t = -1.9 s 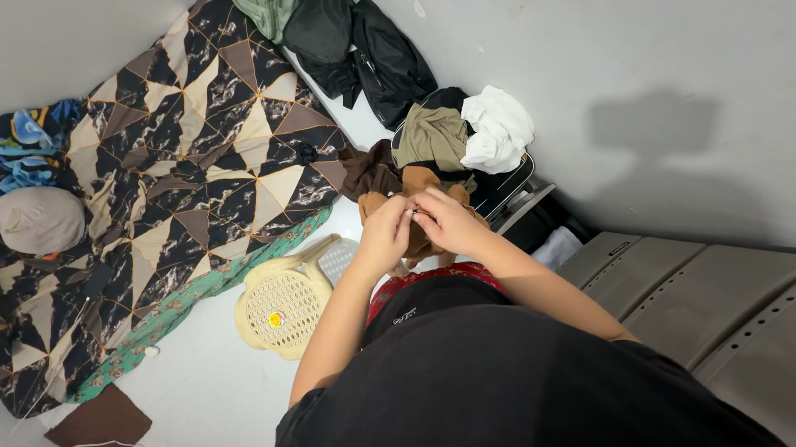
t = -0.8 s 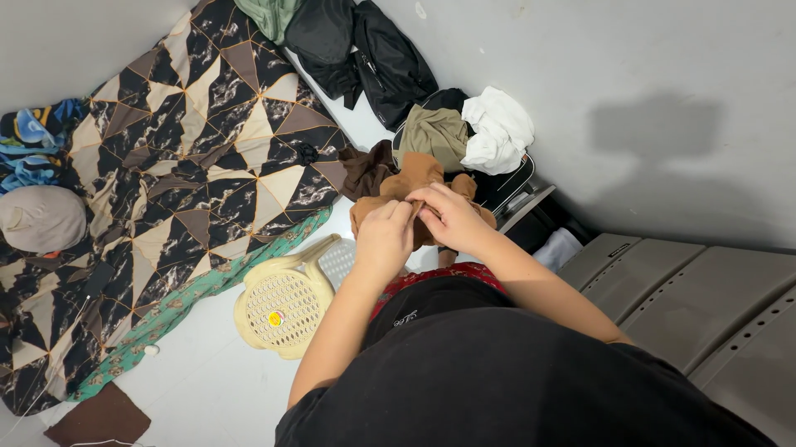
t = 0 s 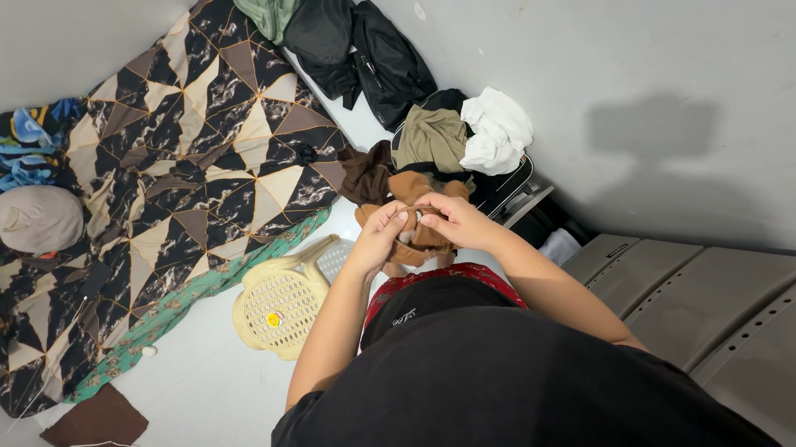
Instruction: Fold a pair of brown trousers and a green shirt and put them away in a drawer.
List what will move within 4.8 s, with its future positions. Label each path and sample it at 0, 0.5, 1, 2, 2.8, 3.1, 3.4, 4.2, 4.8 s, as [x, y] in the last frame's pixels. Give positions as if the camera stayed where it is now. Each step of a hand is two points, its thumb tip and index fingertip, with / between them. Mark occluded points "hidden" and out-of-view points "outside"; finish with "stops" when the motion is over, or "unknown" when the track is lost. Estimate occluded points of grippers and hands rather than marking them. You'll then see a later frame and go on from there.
brown trousers: [415, 219] [419, 212] [420, 225] [418, 209] [427, 198] [425, 198] [428, 221] [411, 200] [423, 209]
left hand: [406, 213]/[411, 219] [409, 226]/[409, 223] [413, 213]/[419, 219] [417, 224]/[413, 223] [417, 220]/[415, 214] [418, 215]/[416, 208] [424, 212]/[415, 202] [432, 227]/[435, 211] [418, 222]/[414, 224]
right hand: [423, 221]/[415, 212] [417, 224]/[407, 211] [427, 230]/[424, 218] [416, 218]/[408, 206] [419, 215]/[410, 205] [416, 210]/[409, 202] [432, 212]/[423, 195] [436, 206]/[430, 196] [428, 219]/[415, 194]

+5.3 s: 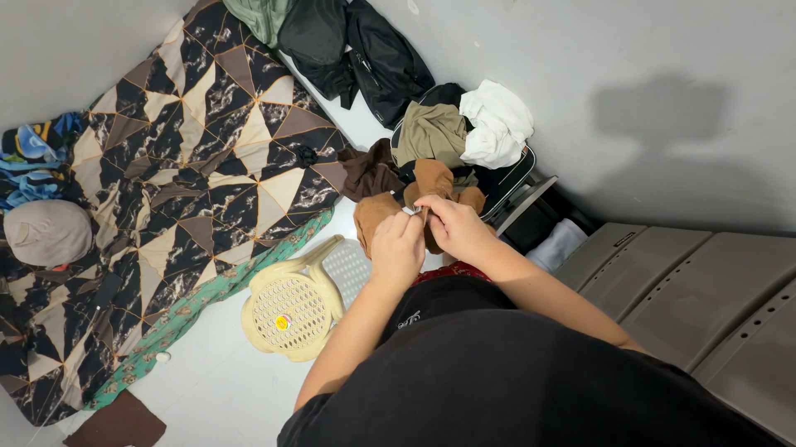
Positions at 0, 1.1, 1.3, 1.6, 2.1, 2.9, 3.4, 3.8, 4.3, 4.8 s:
brown trousers: [415, 199] [425, 210] [425, 213] [413, 199] [414, 215] [406, 201] [406, 218] [413, 213] [413, 205] [419, 222]
left hand: [420, 230]/[421, 222] [409, 214]/[410, 216] [432, 223]/[430, 221] [410, 207]/[415, 208] [386, 209]/[375, 205] [397, 203]/[401, 195] [392, 217]/[400, 198] [381, 218]/[383, 217] [390, 207]/[397, 209] [381, 202]/[386, 205]
right hand: [431, 216]/[419, 202] [439, 196]/[425, 190] [421, 177]/[418, 181] [427, 206]/[434, 195] [439, 189]/[427, 190] [437, 212]/[430, 206] [427, 220]/[426, 212] [446, 187]/[448, 192] [436, 198]/[447, 195] [458, 205]/[456, 209]

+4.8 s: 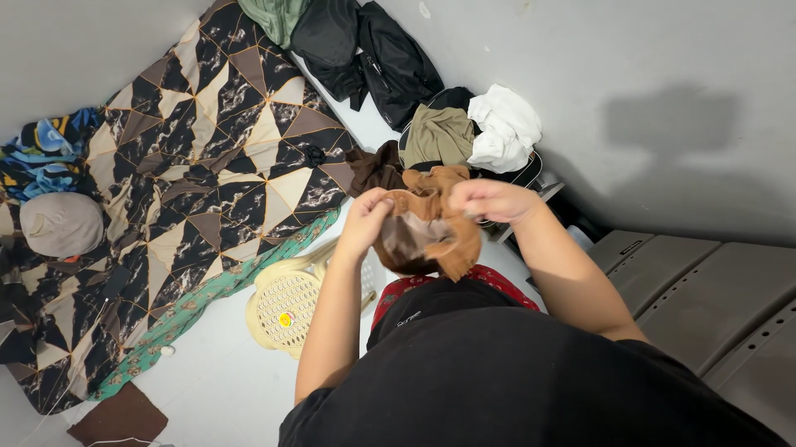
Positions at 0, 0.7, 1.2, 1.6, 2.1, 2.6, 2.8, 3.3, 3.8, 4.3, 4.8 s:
brown trousers: [428, 223] [420, 215] [416, 212] [418, 210] [419, 210] [425, 215] [427, 215] [426, 211] [425, 220] [425, 213] [426, 212]
left hand: [390, 203]/[395, 206] [411, 208]/[418, 208] [409, 205]/[414, 209] [416, 211]/[416, 208] [435, 222]/[419, 215] [415, 218]/[413, 220] [403, 200]/[406, 207] [422, 213]/[419, 215] [419, 211]/[415, 214] [419, 203]/[420, 204] [421, 210]/[427, 207]
right hand: [467, 208]/[465, 212] [430, 214]/[436, 210] [427, 215]/[435, 216] [428, 215]/[435, 212] [438, 212]/[436, 214] [450, 207]/[450, 208] [443, 214]/[448, 213] [436, 219]/[439, 211] [430, 226]/[435, 217] [432, 224]/[436, 214] [433, 220]/[438, 202]

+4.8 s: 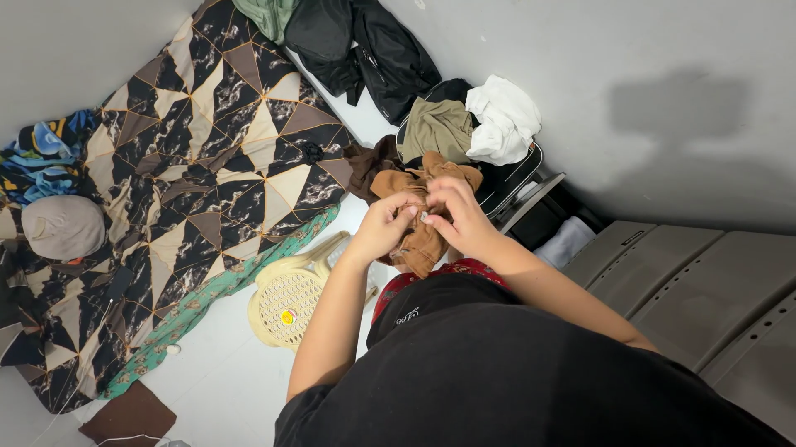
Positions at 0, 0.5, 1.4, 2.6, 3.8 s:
brown trousers: [420, 211] [420, 211] [430, 205] [430, 213] [440, 205]
left hand: [416, 209]/[422, 206] [414, 228]/[419, 213] [421, 220]/[414, 220] stops
right hand: [427, 219]/[432, 201] [422, 224]/[418, 215] [427, 219]/[419, 207] [430, 225]/[421, 211] [422, 220]/[416, 212]

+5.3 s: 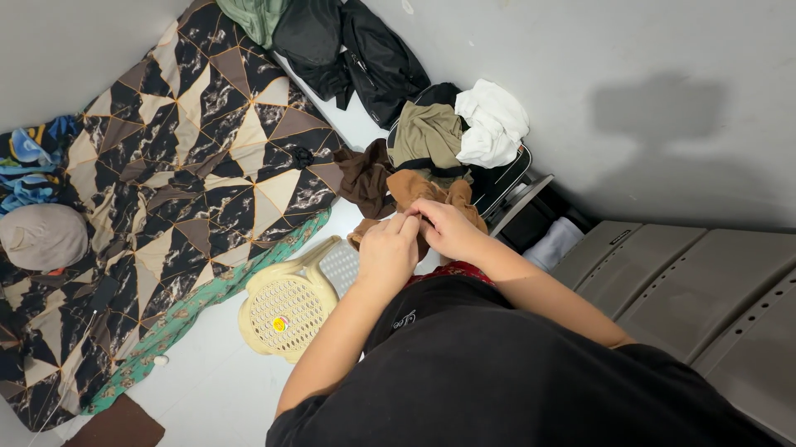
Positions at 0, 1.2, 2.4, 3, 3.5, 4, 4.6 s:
brown trousers: [425, 204] [416, 201] [419, 210] [417, 205] [419, 223] [411, 214] [417, 216]
left hand: [413, 235]/[414, 225] [416, 235]/[416, 218] [423, 236]/[427, 222] [415, 233]/[419, 215] [409, 216]/[419, 224] [400, 208]/[411, 214] [403, 211]/[403, 206]
right hand: [419, 225]/[409, 215] [429, 220]/[414, 207] [432, 221]/[414, 210] [430, 216]/[420, 203] [437, 212]/[421, 203] [428, 223]/[433, 213] [439, 202]/[446, 197]

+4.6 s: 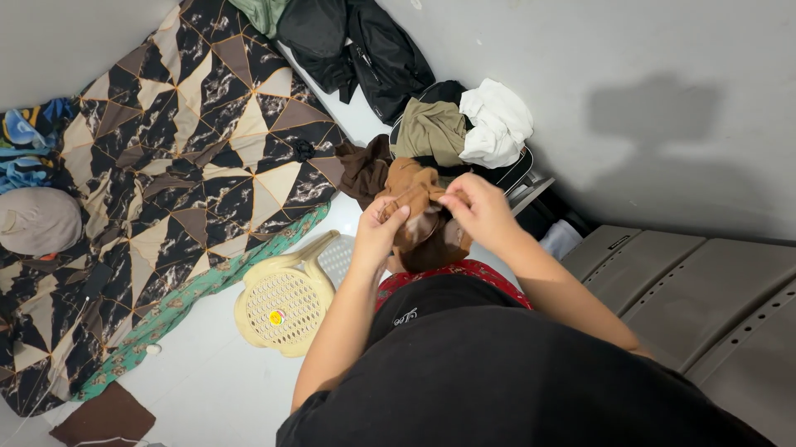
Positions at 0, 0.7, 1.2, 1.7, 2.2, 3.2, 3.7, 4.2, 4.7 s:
brown trousers: [420, 214] [403, 194] [406, 195] [415, 209] [408, 199] [416, 203] [419, 195] [422, 206] [420, 196]
left hand: [406, 208]/[406, 203] [401, 202]/[408, 194] [394, 202]/[402, 190] [397, 207]/[393, 212] [415, 215]/[416, 205] [412, 206]/[419, 207] [417, 204]/[419, 200] [400, 197]/[402, 197] [421, 206]/[426, 203]
right hand: [443, 200]/[450, 196] [422, 226]/[424, 221] [440, 215]/[428, 206] [452, 211]/[458, 206] [435, 214]/[441, 212] [440, 213]/[437, 208] [436, 219]/[432, 214] [456, 219]/[452, 217] [437, 212]/[436, 209]

